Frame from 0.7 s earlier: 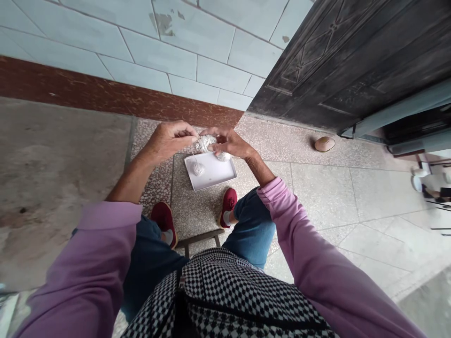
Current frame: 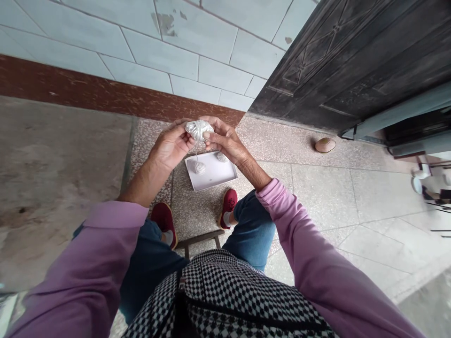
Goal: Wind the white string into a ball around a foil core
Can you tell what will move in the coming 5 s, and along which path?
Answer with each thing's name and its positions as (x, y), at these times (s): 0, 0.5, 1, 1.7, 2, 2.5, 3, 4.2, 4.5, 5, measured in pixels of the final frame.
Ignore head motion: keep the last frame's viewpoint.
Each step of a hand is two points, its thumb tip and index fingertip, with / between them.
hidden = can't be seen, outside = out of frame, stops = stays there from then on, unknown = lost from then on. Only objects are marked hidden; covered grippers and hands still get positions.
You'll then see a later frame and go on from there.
white string ball with foil core: (199, 131) (202, 123) (205, 139) (212, 119) (206, 145) (203, 140) (211, 121) (215, 120) (210, 134) (204, 143)
small white string ball: (199, 167) (200, 162) (198, 163) (200, 178) (202, 181) (199, 178) (198, 174) (202, 177) (199, 182) (198, 178)
left hand: (193, 117)/(185, 128) (200, 122)/(194, 127) (202, 141)/(195, 144) (200, 139)/(198, 143) (201, 147)/(196, 148) (201, 133)/(190, 132) (210, 136)/(200, 142) (214, 143)/(206, 149) (207, 145)/(202, 149) (202, 132)/(194, 134)
right hand: (193, 130)/(196, 121) (188, 124)/(201, 116) (198, 146)/(195, 125) (201, 131)/(202, 115) (209, 152)/(196, 144) (205, 151)/(192, 122) (200, 124)/(203, 111) (206, 127)/(209, 109) (212, 143)/(202, 130) (204, 152)/(195, 129)

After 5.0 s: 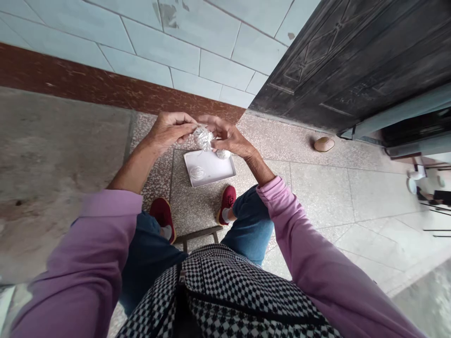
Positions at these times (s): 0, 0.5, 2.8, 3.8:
white string ball with foil core: (204, 138) (216, 118) (213, 118) (201, 140)
left hand: (202, 126)/(194, 129) (211, 141)/(208, 147) (208, 132)/(201, 137) (206, 123)/(196, 128)
right hand: (204, 147)/(195, 124) (210, 124)/(208, 107) (197, 129)/(201, 112) (199, 150)/(192, 132)

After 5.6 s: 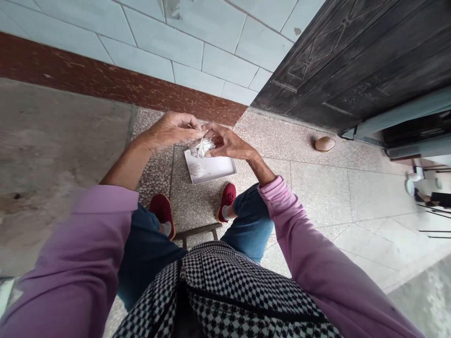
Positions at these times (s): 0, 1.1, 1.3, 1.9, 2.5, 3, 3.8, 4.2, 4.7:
white string ball with foil core: (203, 147) (209, 132) (205, 139) (212, 114) (206, 139) (207, 123) (206, 133) (214, 118) (214, 119)
left hand: (206, 135)/(196, 135) (199, 129)/(197, 130) (202, 127)/(194, 127) (211, 128)/(203, 131) (203, 127)/(197, 132) (207, 130)/(202, 131) (206, 123)/(198, 128) (215, 136)/(209, 141) (204, 130)/(198, 132)
right hand: (198, 156)/(196, 134) (206, 139)/(201, 129) (197, 147)/(199, 135) (200, 119)/(206, 107) (201, 149)/(202, 135) (200, 129)/(203, 117) (201, 140)/(205, 127) (203, 123)/(209, 112) unknown

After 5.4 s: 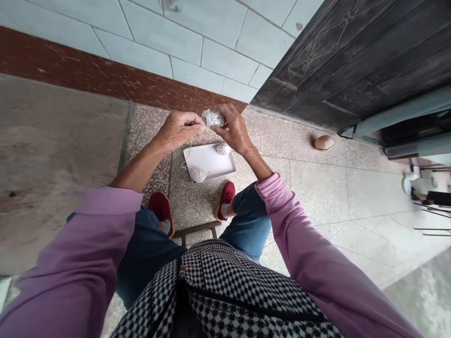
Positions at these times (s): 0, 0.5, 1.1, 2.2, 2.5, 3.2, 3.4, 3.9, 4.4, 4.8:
white string ball with foil core: (214, 118) (207, 139) (214, 117) (204, 136) (202, 129) (200, 114) (197, 113) (192, 112) (198, 129) (206, 129)
left hand: (205, 131)/(202, 134) (206, 127)/(198, 127) (211, 132)/(206, 136) (206, 119)/(198, 122) (204, 111)/(194, 116) (205, 113)/(196, 111) (203, 113)/(195, 112) (195, 107)/(186, 110) (205, 131)/(198, 122) (206, 136)/(207, 121)
right hand: (203, 127)/(206, 116) (210, 132)/(209, 138) (203, 119)/(208, 112) (201, 145)/(201, 131) (200, 134)/(195, 118) (196, 111)/(199, 116) (189, 114)/(201, 125) (191, 119)/(203, 133) (196, 102)/(209, 127) (200, 99)/(218, 120)

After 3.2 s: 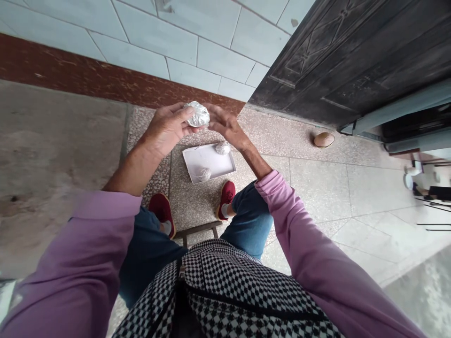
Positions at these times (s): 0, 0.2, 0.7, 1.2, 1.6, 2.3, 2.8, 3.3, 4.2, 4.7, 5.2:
white string ball with foil core: (197, 115) (194, 114) (190, 113) (196, 129) (204, 129) (208, 132) (205, 127) (185, 111) (181, 110) (202, 129) (179, 106)
left hand: (202, 113)/(194, 111) (200, 113)/(193, 112) (192, 107)/(184, 110) (203, 131)/(196, 122) (205, 136)/(205, 121) (213, 138)/(211, 124) (210, 130)/(204, 124) (194, 113)/(180, 106) (196, 117)/(178, 104) (206, 138)/(204, 122) (196, 113)/(175, 98)
right hand: (193, 112)/(197, 117) (187, 114)/(200, 125) (189, 119)/(202, 133) (193, 103)/(207, 127) (197, 99)/(216, 120) (189, 102)/(213, 119) (193, 97)/(215, 119) (177, 127)/(195, 140) (172, 129)/(195, 143) (191, 102)/(214, 124) (176, 121)/(201, 138)

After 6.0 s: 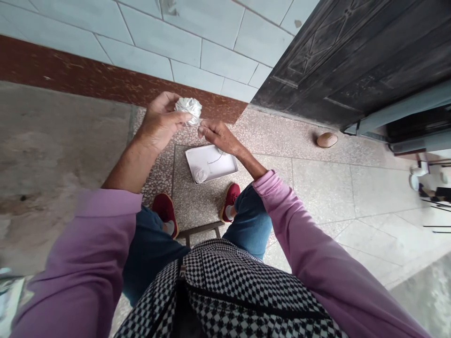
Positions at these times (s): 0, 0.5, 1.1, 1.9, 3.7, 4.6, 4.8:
white string ball with foil core: (188, 111) (198, 121) (207, 132) hidden (204, 123) (205, 124) (195, 114)
right hand: (182, 122)/(203, 138) (199, 106)/(213, 127) (197, 114)/(213, 125) (186, 102)/(204, 118) (196, 113)/(209, 131) (203, 104)/(216, 125) (198, 123)/(205, 135)

